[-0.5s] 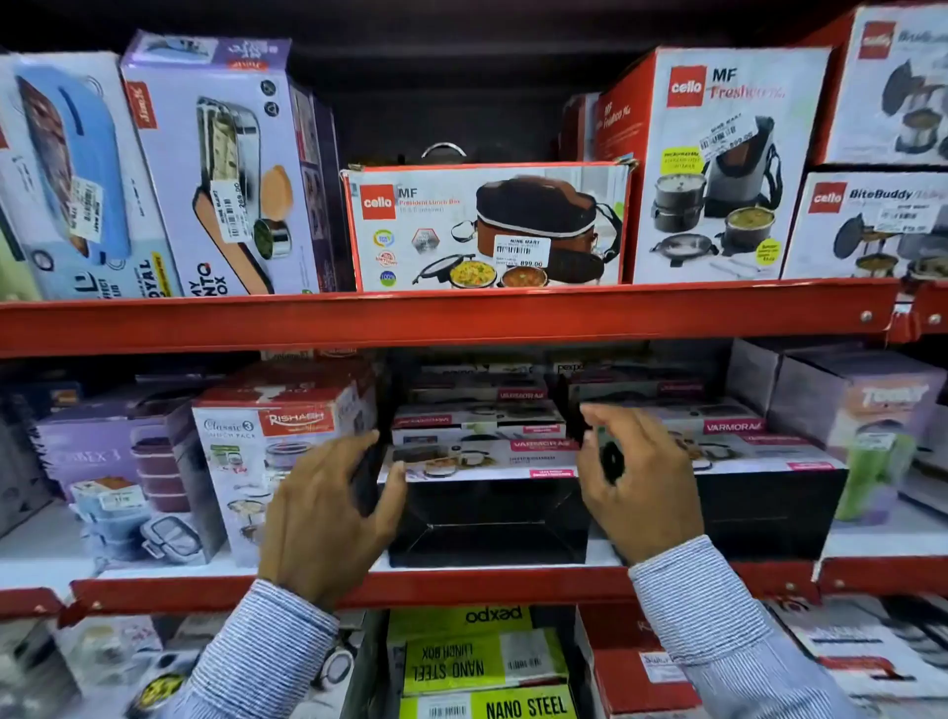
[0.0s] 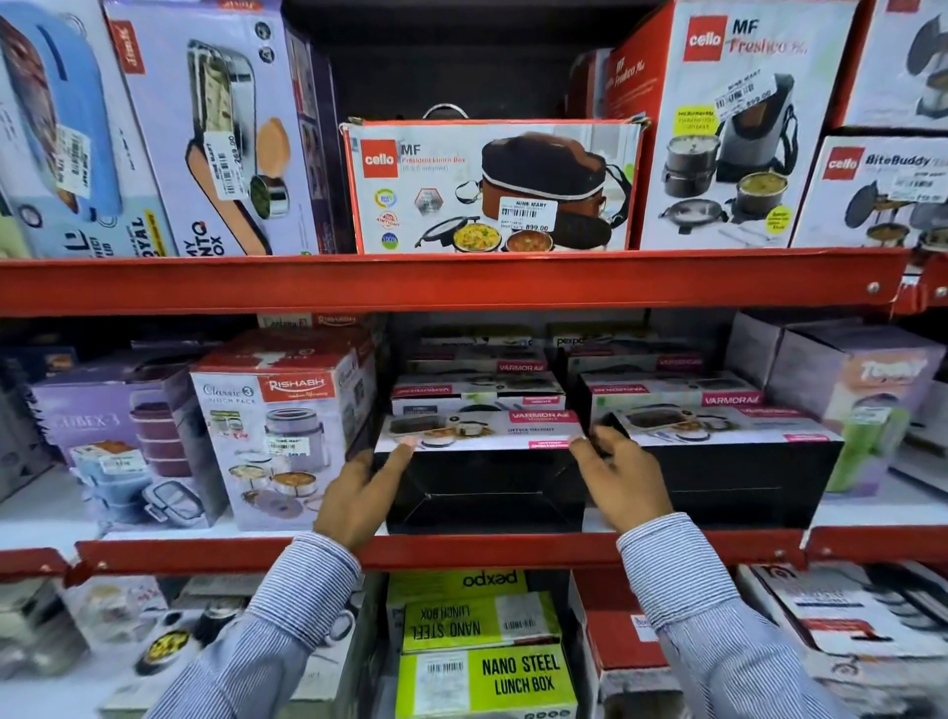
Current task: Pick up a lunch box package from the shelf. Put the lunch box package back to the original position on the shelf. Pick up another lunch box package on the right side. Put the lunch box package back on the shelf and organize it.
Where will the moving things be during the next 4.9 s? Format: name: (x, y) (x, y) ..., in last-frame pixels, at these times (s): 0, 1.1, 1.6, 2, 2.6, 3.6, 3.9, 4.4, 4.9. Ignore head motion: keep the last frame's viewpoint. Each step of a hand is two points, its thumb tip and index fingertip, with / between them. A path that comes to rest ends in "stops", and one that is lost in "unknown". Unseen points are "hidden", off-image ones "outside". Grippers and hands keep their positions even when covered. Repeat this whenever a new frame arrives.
Varmora lunch box package: (721, 468) (721, 468) (721, 468) (721, 468) (730, 466) (697, 459) (696, 467) (704, 471) (714, 471)
left hand: (413, 431)/(396, 460) (388, 507)/(378, 475) (383, 515)/(372, 493) (552, 493)/(546, 481) (693, 437)/(650, 465) (624, 499)/(605, 472) (625, 502)/(602, 477) (626, 498)/(604, 483) (633, 505)/(614, 487)
right hand: (575, 435)/(581, 435) (571, 508)/(582, 498) (583, 518)/(588, 498) (756, 499)/(758, 485) (835, 434)/(822, 442) (797, 491)/(810, 459) (799, 503)/(803, 473) (809, 508)/(804, 478) (833, 500)/(838, 468)

